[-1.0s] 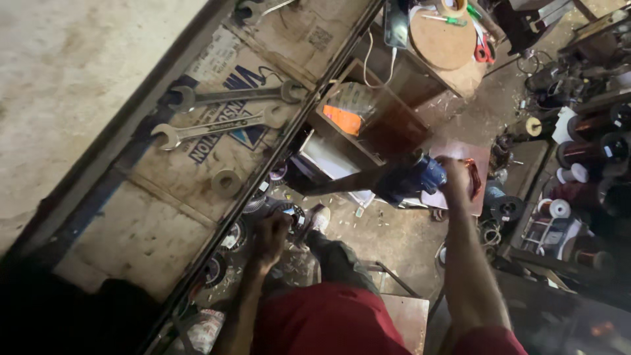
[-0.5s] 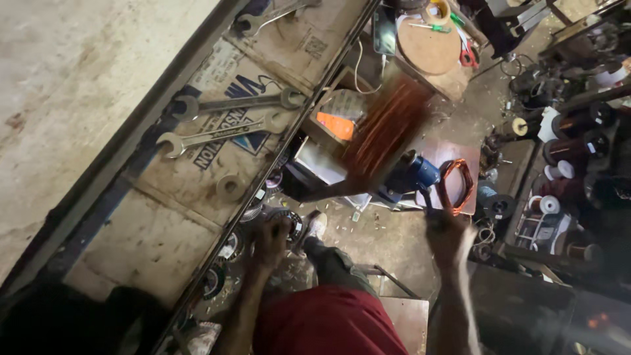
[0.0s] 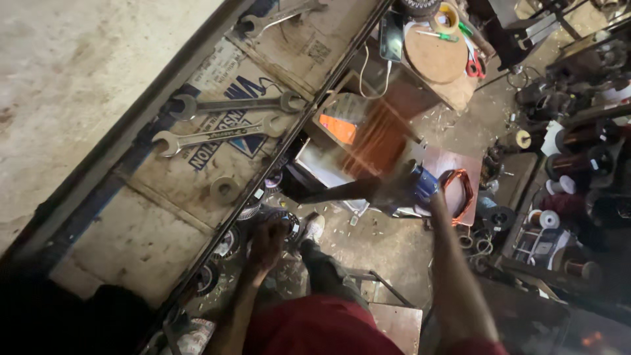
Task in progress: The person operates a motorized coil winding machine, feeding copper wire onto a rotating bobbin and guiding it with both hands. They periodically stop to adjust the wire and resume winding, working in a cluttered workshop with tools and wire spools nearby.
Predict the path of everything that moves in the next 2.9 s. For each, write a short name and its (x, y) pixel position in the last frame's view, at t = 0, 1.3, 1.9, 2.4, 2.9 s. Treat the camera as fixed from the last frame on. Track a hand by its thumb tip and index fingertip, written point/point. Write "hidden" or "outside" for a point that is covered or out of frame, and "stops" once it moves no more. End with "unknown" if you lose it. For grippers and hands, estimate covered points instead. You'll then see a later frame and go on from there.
dark crank handle of the winding machine: (435, 195) (458, 178) (445, 207) (412, 224) (423, 196)
left hand: (286, 222)/(285, 233) (288, 219)/(283, 228) (285, 230)/(284, 236) (279, 240)/(277, 250) (278, 241)/(275, 251)
right hand: (417, 187)/(418, 182) (462, 177)/(458, 174) (464, 198)/(462, 194) (407, 242)/(411, 229) (404, 209)/(419, 184)

